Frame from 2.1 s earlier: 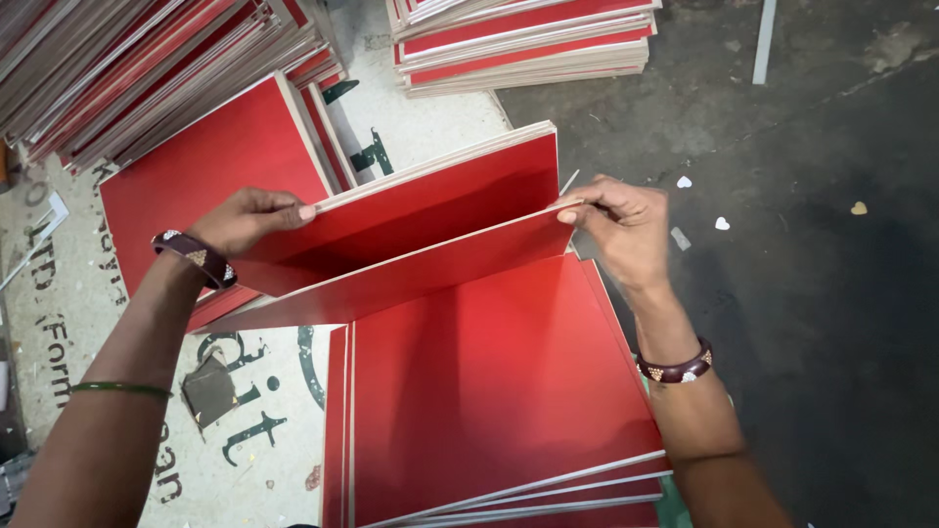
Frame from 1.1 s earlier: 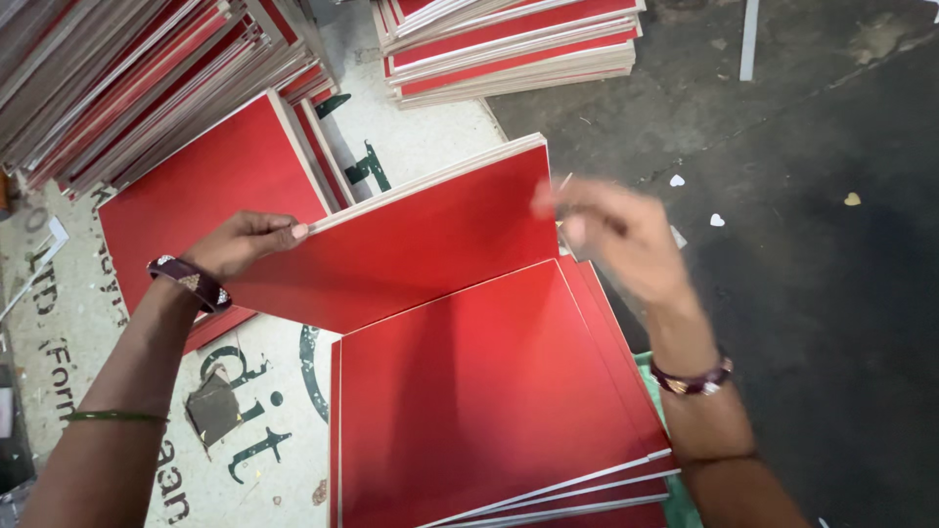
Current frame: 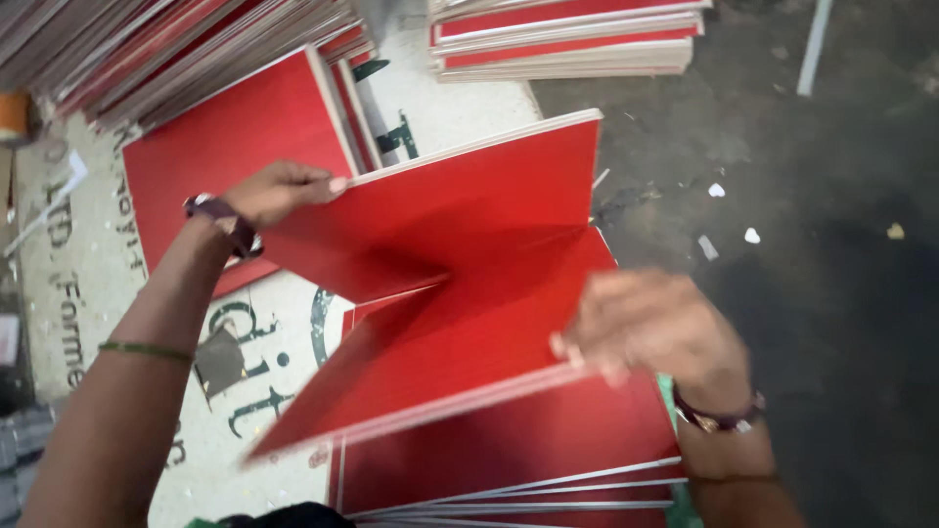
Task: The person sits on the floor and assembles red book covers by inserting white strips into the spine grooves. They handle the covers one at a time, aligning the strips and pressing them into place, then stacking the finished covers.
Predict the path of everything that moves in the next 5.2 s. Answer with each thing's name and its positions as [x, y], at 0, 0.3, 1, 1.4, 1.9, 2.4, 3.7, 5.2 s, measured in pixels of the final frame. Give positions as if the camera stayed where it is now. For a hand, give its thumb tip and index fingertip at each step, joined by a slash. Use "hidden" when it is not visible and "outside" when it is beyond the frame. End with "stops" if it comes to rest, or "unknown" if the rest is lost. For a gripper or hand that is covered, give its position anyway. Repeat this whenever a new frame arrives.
bundle of red book covers: [440, 205] [447, 215] [441, 203] [436, 214] [437, 222] [436, 223] [457, 177] [444, 223]
red book cover: [448, 345] [472, 386] [472, 386] hidden hidden hidden hidden hidden
red book cover: hidden hidden [433, 269] [504, 380] [504, 380] [504, 380] [504, 380] hidden
red book cover: hidden hidden hidden hidden hidden hidden [445, 253] [510, 389]
left hand: [343, 187]/[345, 189] [352, 189]/[344, 187] [337, 190]/[346, 190] [344, 185]/[351, 199] [345, 200]/[348, 199] [348, 206]/[346, 206] [368, 162]/[321, 190] [336, 203]/[346, 207]
right hand: [607, 363]/[578, 356] [670, 287]/[615, 259] [583, 221]/[587, 212] [714, 523]/[626, 463] [595, 189]/[601, 149] [594, 191]/[608, 152] [609, 181]/[624, 180] [599, 187]/[610, 144]

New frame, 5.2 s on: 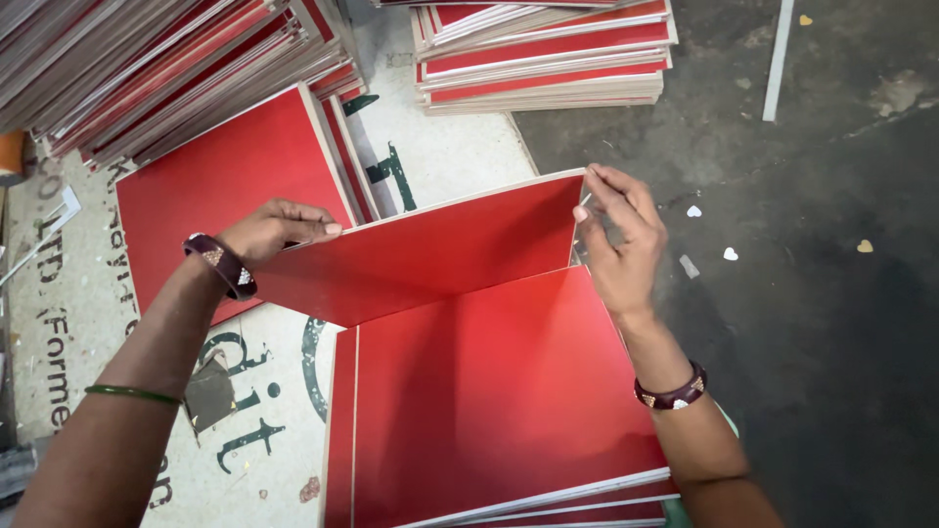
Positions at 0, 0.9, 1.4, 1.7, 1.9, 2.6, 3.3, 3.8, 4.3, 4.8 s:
bundle of red book covers: [433, 249] [442, 228] [478, 391] [489, 372] [488, 375] [479, 350] [460, 324] [430, 280] [419, 319] [222, 217]
left hand: [327, 232]/[337, 236] [340, 205]/[343, 204] [435, 500]/[442, 482] [456, 459]/[459, 453] [398, 373]/[393, 352] [391, 376]/[369, 349] [359, 355]/[300, 305] [352, 322]/[326, 284] [336, 354]/[334, 353] [120, 259]/[126, 273]
right hand: [580, 212]/[588, 171] [570, 306]/[551, 295] [779, 399]/[704, 360] [590, 327]/[624, 293] [605, 331]/[642, 318] [623, 327]/[630, 298] [591, 278]/[612, 219] [558, 250]/[562, 209] [544, 258]/[550, 257] [349, 134]/[348, 130]

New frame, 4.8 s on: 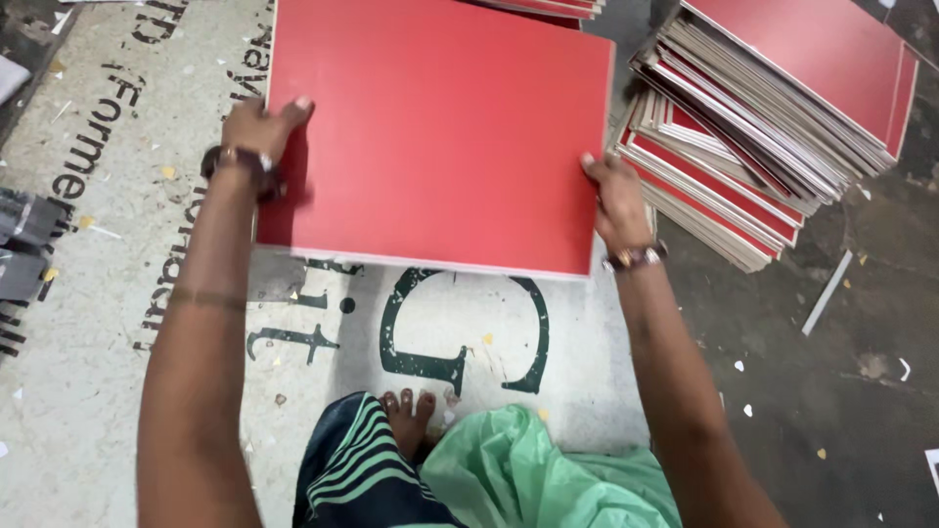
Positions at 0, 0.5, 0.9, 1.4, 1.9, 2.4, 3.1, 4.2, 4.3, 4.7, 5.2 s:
bundle of red book covers: [437, 135] [420, 112] [404, 115] stops
thick bundle of red book covers: [807, 66] [807, 66] [807, 66] [807, 66] [807, 66] [807, 66] [807, 66] [807, 66] [807, 66] [807, 66] [847, 34]
left hand: [307, 98]/[269, 103] [333, 149]/[274, 105] [431, 281]/[426, 243] [503, 373]/[508, 351] [433, 293]/[449, 275] [466, 286]/[447, 268] outside/[731, 496] [650, 310]/[696, 266] [655, 315]/[700, 278] [658, 315]/[700, 288] [599, 325]/[618, 306]
right hand: [586, 152]/[578, 145] [523, 211]/[529, 182] [557, 406]/[547, 397] [496, 489]/[492, 459] outside outside [724, 507]/[710, 503] [737, 386]/[736, 404] [738, 411]/[738, 430] [911, 143]/[882, 176] [844, 127]/[828, 163]

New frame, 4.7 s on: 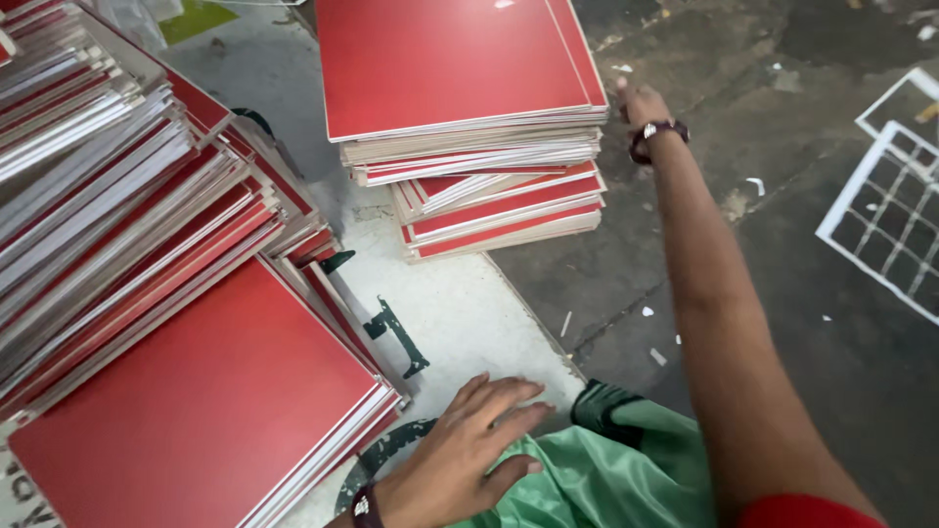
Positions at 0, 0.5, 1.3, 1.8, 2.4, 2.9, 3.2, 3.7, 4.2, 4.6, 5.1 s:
thick bundle of red book covers: [458, 59] [460, 65] [469, 78] [467, 73] [465, 70] [508, 186] [527, 235] [545, 233] [593, 267] [576, 268] [583, 261]
left hand: [532, 471]/[544, 416] [507, 469]/[510, 429] [537, 468]/[539, 427] [540, 477]/[543, 437] [532, 475]/[535, 440] [440, 314]/[419, 291] [434, 266]/[421, 266] [450, 287]/[457, 276] [479, 326]/[496, 304] [389, 314]/[347, 310] [418, 291]/[395, 242]
right hand: [609, 63]/[614, 91] [554, 83]/[571, 106] [529, 140]/[524, 159] [529, 120]/[535, 139] [506, 132]/[514, 150] [566, 279]/[564, 283] [615, 329]/[602, 329] [661, 215]/[660, 199] [708, 268]/[733, 229] [667, 284]/[673, 243] [699, 271]/[698, 217]

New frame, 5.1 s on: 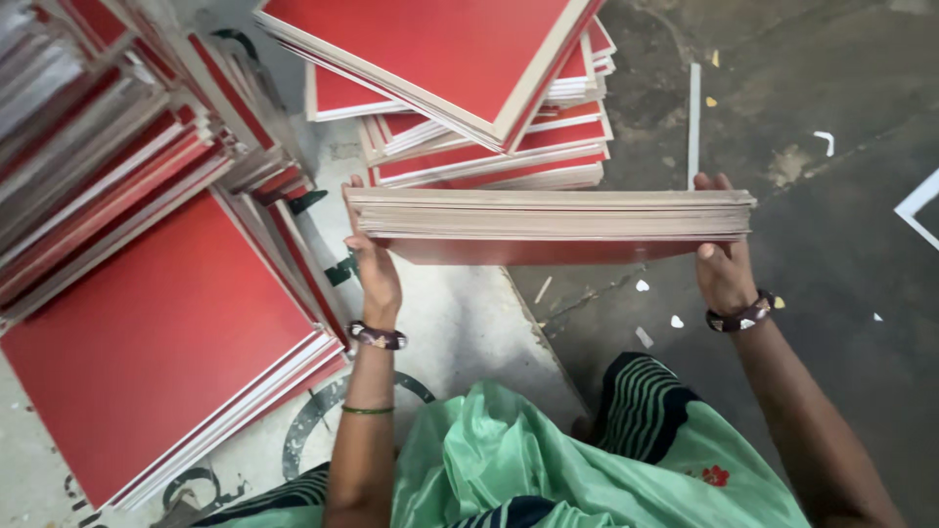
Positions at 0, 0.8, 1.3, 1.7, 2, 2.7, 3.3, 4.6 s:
thick bundle of red book covers: [550, 223] [541, 250] [528, 225] [513, 232] [516, 228] [506, 250] [517, 230] [508, 231]
red book cover: hidden hidden hidden hidden hidden [467, 284] [457, 302] [291, 331]
left hand: [353, 242]/[348, 185] [330, 196]/[344, 193] [360, 101]/[379, 121] [411, 155]/[345, 141] [402, 156]/[337, 138] [393, 185]/[331, 164] [381, 201]/[325, 174] [444, 196]/[374, 177]
right hand: [702, 246]/[721, 178] [730, 253]/[734, 231] [689, 280]/[687, 281] [641, 279]/[662, 268] [571, 259]/[547, 204] [548, 283]/[532, 244] [560, 268]/[537, 213] [555, 261]/[534, 210]

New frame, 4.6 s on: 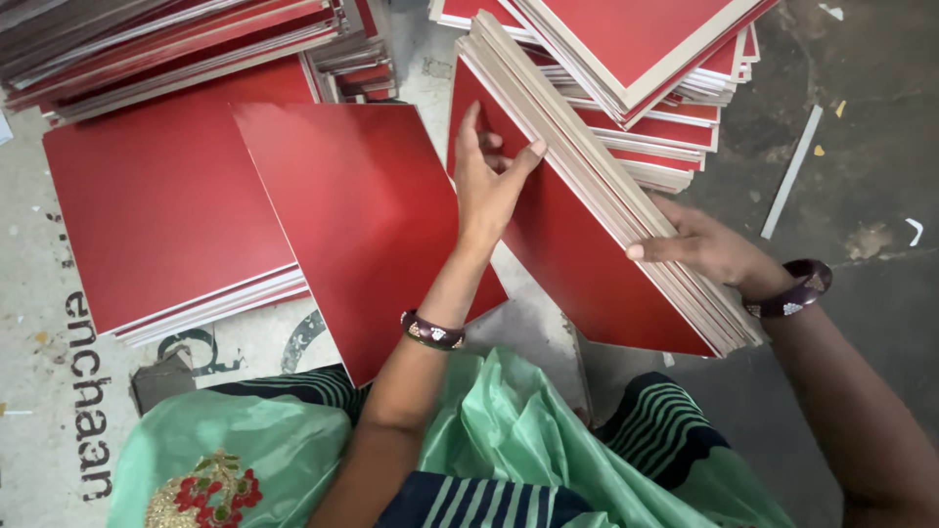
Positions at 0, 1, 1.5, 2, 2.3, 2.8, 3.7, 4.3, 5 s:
red book cover: hidden hidden [573, 232] [515, 276] [407, 248] [362, 216] [362, 216] hidden hidden
red book cover: hidden hidden hidden hidden hidden hidden [493, 280] [370, 219] [370, 219]
left hand: [541, 147]/[474, 104] [476, 94]/[449, 41] [454, 91]/[440, 72] [396, 137]/[397, 146] [270, 130]/[268, 127] [468, 83]/[453, 61] [353, 126]/[376, 130] [421, 72]/[412, 51] [438, 73]/[437, 61]
right hand: [633, 250]/[620, 194] [624, 257]/[612, 204] [627, 257]/[615, 204] [621, 258]/[611, 206] [637, 245]/[630, 199] [630, 254]/[615, 207] [632, 243]/[617, 191] [630, 244]/[615, 195] [616, 255]/[609, 211]

